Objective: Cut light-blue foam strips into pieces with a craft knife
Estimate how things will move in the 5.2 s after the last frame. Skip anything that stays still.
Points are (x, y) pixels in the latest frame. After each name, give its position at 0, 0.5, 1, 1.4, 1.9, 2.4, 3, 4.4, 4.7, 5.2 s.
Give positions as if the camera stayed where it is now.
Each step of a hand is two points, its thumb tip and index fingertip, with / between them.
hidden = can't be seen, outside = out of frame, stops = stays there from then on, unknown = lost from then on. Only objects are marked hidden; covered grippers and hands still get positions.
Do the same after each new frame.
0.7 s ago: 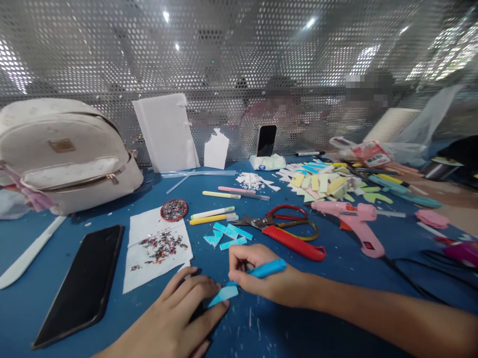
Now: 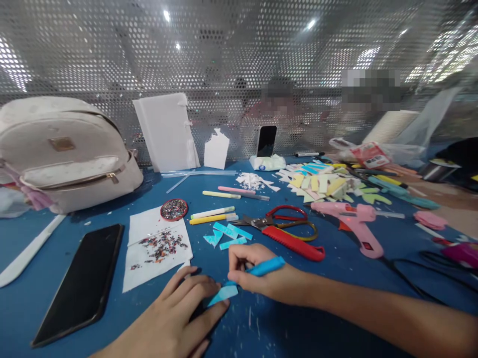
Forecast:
right hand: (228, 280)/(241, 283) (227, 282)/(241, 284) (228, 288)/(241, 285) (228, 282)/(244, 284) (227, 274)/(244, 280) (228, 270)/(246, 279) (228, 265)/(246, 279) (231, 265)/(246, 279) (233, 268)/(246, 280) (235, 269)/(248, 278)

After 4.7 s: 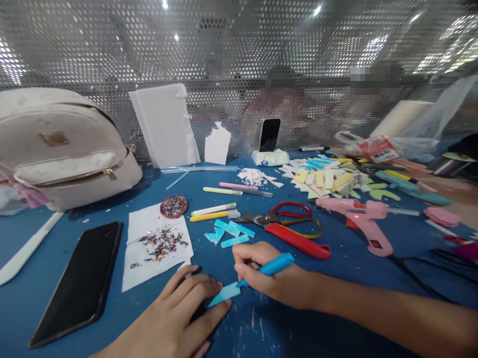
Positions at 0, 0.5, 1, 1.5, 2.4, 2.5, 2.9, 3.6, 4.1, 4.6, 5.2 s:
blue marker pen: (265, 270) (266, 270) (266, 274) (274, 280) (269, 290) (266, 294) (266, 294) (265, 297) (258, 269) stops
light-blue foam strip: (223, 294) (224, 295) (222, 297) (224, 303) (225, 314) (225, 314) (224, 316) (225, 315) (217, 294) (217, 293) (220, 289)
left hand: (204, 322)/(231, 306) (209, 325)/(230, 305) (209, 314)/(207, 292) (197, 296)/(206, 293) (197, 294)/(210, 292) (197, 294)/(210, 292) (196, 292)/(209, 293) (196, 291)/(208, 294) (200, 304)/(200, 303) (217, 354)/(225, 301) (220, 353)/(224, 300)
right hand: (236, 268)/(250, 280) (237, 269)/(251, 278) (237, 275)/(251, 280) (242, 287)/(249, 291) (240, 286)/(259, 300) (239, 295)/(256, 304) (240, 295)/(255, 304) (239, 300)/(255, 305) (234, 260)/(246, 275) (235, 259)/(243, 271) (233, 256)/(244, 273)

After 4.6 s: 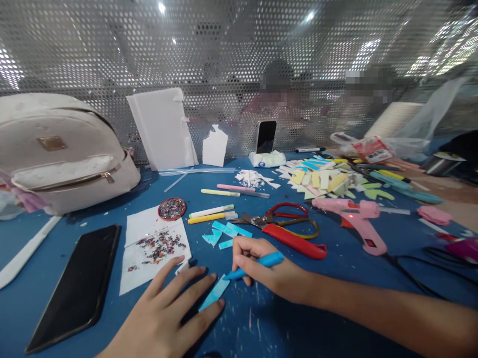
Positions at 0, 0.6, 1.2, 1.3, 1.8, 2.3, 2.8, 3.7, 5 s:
left hand: (214, 355)/(222, 302) (217, 353)/(221, 301) (215, 353)/(221, 299) (215, 352)/(221, 298) (215, 351)/(222, 299) (215, 350)/(222, 298) (213, 350)/(222, 299) (215, 348)/(220, 300) (194, 291)/(213, 270)
right hand: (231, 259)/(240, 271) (229, 256)/(240, 273) (229, 253)/(241, 272) (230, 251)/(241, 270) (229, 249)/(241, 270) (230, 247)/(241, 269) (230, 245)/(242, 269) (226, 259)/(241, 275) (237, 241)/(237, 260)

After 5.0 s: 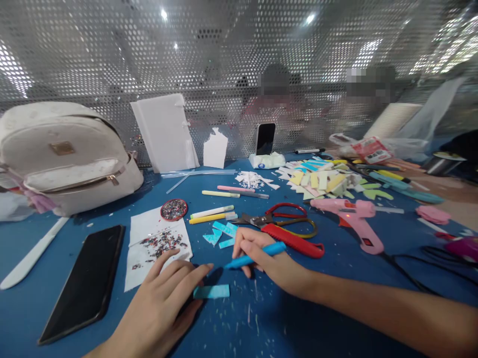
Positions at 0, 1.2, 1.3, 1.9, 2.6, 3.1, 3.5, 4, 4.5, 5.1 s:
blue marker pen: (254, 256) (253, 314) (254, 315) (253, 313) (253, 315) (263, 253) (261, 256) (263, 188) (254, 176) (300, 224)
light-blue foam strip: (211, 291) (219, 304) (219, 305) (220, 298) (219, 304) (220, 313) (231, 345) outside (226, 332) (226, 261)
left hand: (195, 287)/(213, 267) (213, 309)/(216, 258) (214, 309)/(216, 258) (214, 311)/(216, 261) (215, 319)/(218, 267) (203, 322)/(217, 276) unknown
right hand: (236, 239)/(236, 259) (236, 301)/(233, 312) (234, 302)/(233, 311) (237, 296)/(233, 313) (235, 308)/(234, 316) (238, 247)/(241, 245) (235, 253)/(237, 248) (246, 184)/(246, 185) (245, 172)/(242, 172) (278, 217)/(274, 218)

